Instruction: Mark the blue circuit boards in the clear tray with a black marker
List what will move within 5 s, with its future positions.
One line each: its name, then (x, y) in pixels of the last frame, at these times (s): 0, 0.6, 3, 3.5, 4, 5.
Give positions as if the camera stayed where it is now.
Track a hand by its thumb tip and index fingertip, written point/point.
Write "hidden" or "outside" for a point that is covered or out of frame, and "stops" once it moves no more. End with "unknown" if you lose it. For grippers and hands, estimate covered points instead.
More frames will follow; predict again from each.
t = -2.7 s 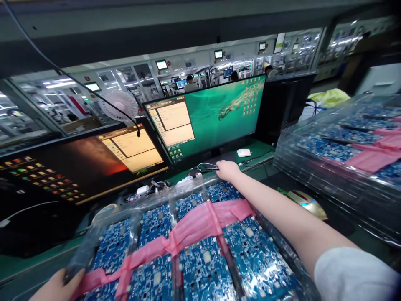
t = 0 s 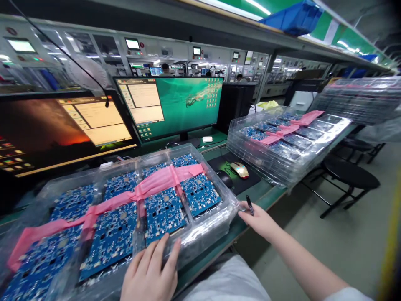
black marker: (249, 205) (247, 207) (200, 146) (181, 154) (154, 177) (161, 157)
white cable with connector: (171, 144) (171, 144) (180, 141) (165, 147) (130, 157) (161, 139)
right hand: (239, 212)/(236, 207) (247, 204)/(241, 199) (201, 150)/(203, 151) (168, 149)/(170, 152) (141, 179)/(145, 187) (150, 160)/(154, 163)

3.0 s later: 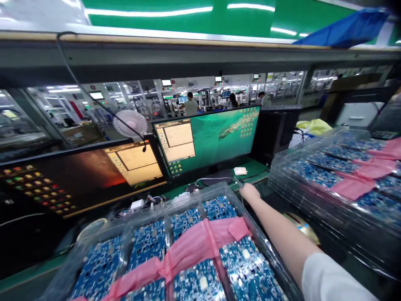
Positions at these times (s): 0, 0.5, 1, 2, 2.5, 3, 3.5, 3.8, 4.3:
black marker: (239, 182) (228, 211) (203, 277) (200, 207) (186, 215) (188, 217) (186, 220) (186, 219) (183, 230)
white cable with connector: (216, 178) (215, 201) (189, 231) (210, 183) (203, 191) (208, 194) (206, 196) (207, 196) (204, 199)
right hand: (240, 187)/(243, 188) (211, 204)/(211, 203) (187, 279)/(190, 290) (187, 212)/(190, 212) (186, 222)/(186, 225) (187, 224)/(185, 225) (186, 226)/(184, 226) (186, 226)/(185, 227) (187, 232)/(184, 233)

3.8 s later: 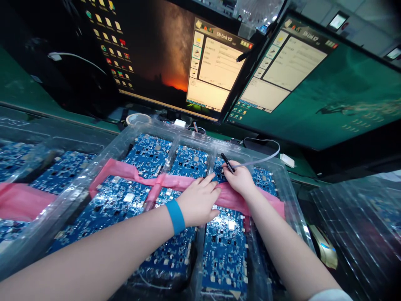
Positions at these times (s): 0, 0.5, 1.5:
black marker: (228, 163) (219, 169) (214, 168)
white cable with connector: (266, 158) (256, 157) (250, 156)
right hand: (225, 168)/(222, 168) (221, 172)/(218, 172) (215, 172)/(218, 172)

